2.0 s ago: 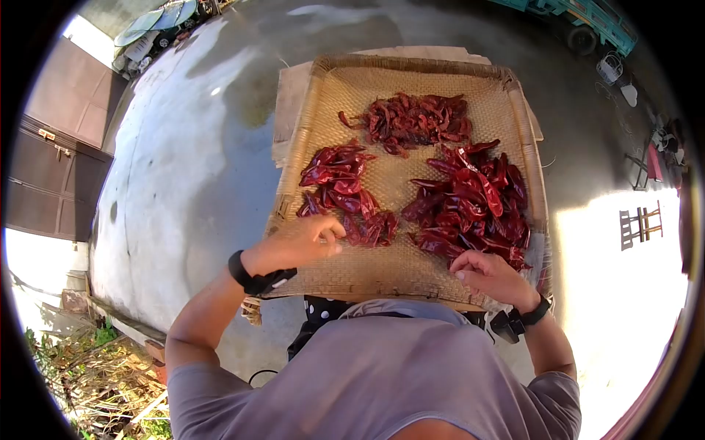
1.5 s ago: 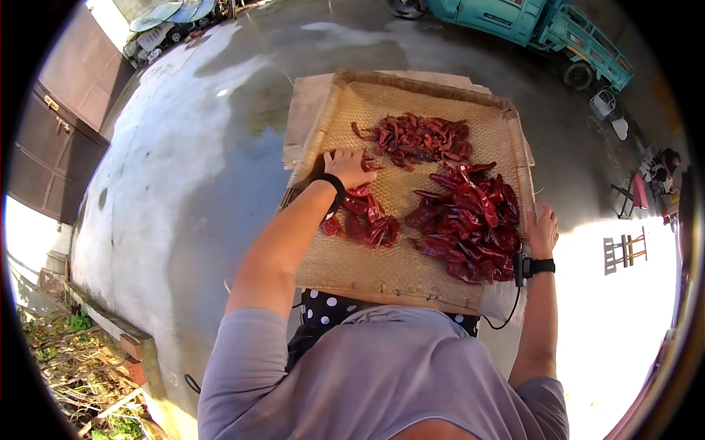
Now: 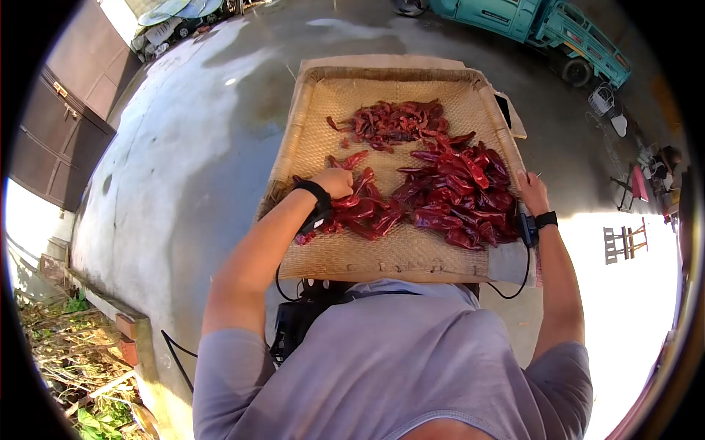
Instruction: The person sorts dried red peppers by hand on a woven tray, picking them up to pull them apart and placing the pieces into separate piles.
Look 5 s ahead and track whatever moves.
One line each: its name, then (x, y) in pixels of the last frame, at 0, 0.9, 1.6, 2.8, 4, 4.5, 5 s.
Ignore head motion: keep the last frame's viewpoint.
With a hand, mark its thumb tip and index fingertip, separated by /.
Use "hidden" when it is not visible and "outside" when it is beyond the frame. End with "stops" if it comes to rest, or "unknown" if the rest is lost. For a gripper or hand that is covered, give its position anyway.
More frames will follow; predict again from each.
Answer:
left hand: (346, 196)/(342, 192) (406, 185)/(400, 177) (389, 184)/(393, 167) (412, 200)/(410, 193) (387, 191)/(385, 185) (354, 172)/(346, 148) (375, 189)/(380, 178)
right hand: (519, 170)/(525, 182) (404, 198)/(408, 175) (460, 185)/(468, 164) (428, 196)/(427, 190) (419, 192)/(419, 168) (473, 177)/(481, 164) (455, 178)/(458, 166)

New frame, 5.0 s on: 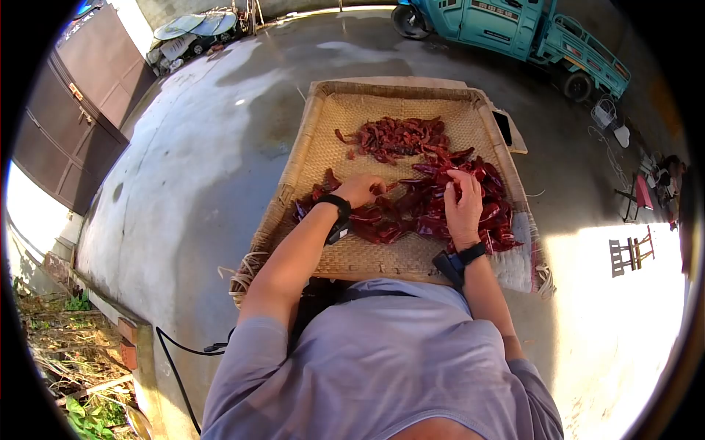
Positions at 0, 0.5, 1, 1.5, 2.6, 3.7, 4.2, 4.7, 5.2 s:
left hand: (374, 199)/(380, 190) (400, 199)/(402, 185) (381, 202)/(384, 191) (394, 222)/(393, 209) (373, 208)/(373, 187) (400, 210)/(398, 204) (331, 188)/(342, 175) (351, 204)/(357, 179) (325, 222)/(331, 207)
right hand: (448, 185)/(450, 173) (426, 200)/(420, 184) (453, 186)/(452, 172) (416, 205)/(415, 188) (427, 196)/(424, 187) (444, 189)/(448, 174) (447, 189)/(448, 175) (446, 191)/(445, 177) (443, 191)/(441, 179)

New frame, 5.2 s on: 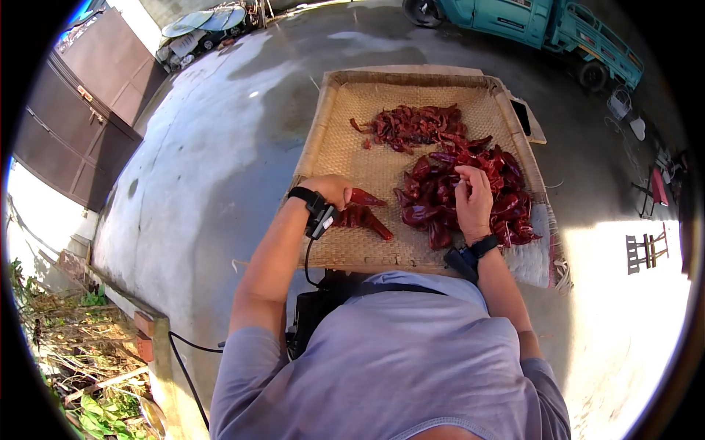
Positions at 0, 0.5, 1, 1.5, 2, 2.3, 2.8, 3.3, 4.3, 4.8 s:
slender dried red pepper: (365, 198) (384, 206) (415, 181) hidden hidden hidden hidden hidden hidden hidden
long dried red pepper: (376, 225) (376, 225) (376, 225) (376, 225) (376, 225) (376, 225) (376, 225) (376, 225) (376, 225) (410, 233)
short plump dried red pepper: hidden hidden hidden hidden hidden hidden hidden hidden (401, 184) (354, 182)
broad dried red pepper: hidden hidden hidden hidden (398, 190) (402, 184) (404, 192) (441, 176) hidden hidden
left hand: (340, 213)/(347, 198) (376, 217)/(370, 204) (406, 189)/(407, 179) (409, 181)/(411, 183) (399, 203)/(405, 191) (394, 186)/(400, 176) (388, 172)/(392, 168) (391, 175)/(394, 167) (407, 187)/(409, 183) (405, 220)/(402, 199)
right hand: (461, 181)/(459, 169) (458, 183)/(455, 172) (430, 198)/(430, 179) (429, 199)/(425, 188) (461, 181)/(459, 169) (436, 192)/(444, 175) (422, 207)/(425, 188) (452, 183)/(451, 171) stops

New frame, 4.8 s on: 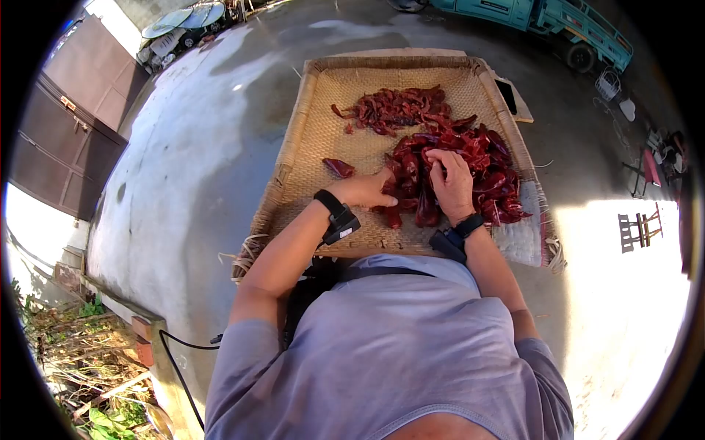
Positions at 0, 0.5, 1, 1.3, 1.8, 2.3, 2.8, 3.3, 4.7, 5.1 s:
long dried red pepper: (391, 212) (349, 194) hidden hidden hidden hidden hidden hidden hidden hidden
thin dried red pepper: hidden hidden hidden (390, 178) (366, 179) (351, 166) (351, 166) hidden hidden hidden
left hand: (390, 202)/(387, 182) (358, 188)/(358, 175) (345, 180)/(345, 162) (385, 197)/(387, 185) (353, 188)/(350, 182) (411, 189)/(411, 175) (342, 167)/(339, 165) (408, 190)/(411, 162) (384, 176)/(380, 179) (380, 181)/(381, 167)
right hand: (435, 163)/(431, 154) (436, 162)/(432, 153) (435, 165)/(430, 157) (437, 165)/(430, 159) (435, 166)/(429, 160) (438, 165)/(432, 158) (413, 185)/(411, 173) (417, 176)/(414, 168) (437, 159)/(436, 156) (436, 159)/(434, 156)

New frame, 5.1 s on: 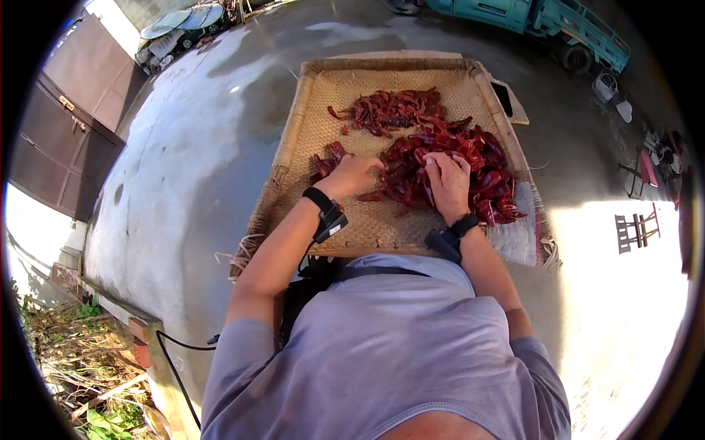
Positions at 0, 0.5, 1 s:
left hand: (375, 182)/(376, 168) (384, 174)/(365, 180) (380, 177)/(378, 159)

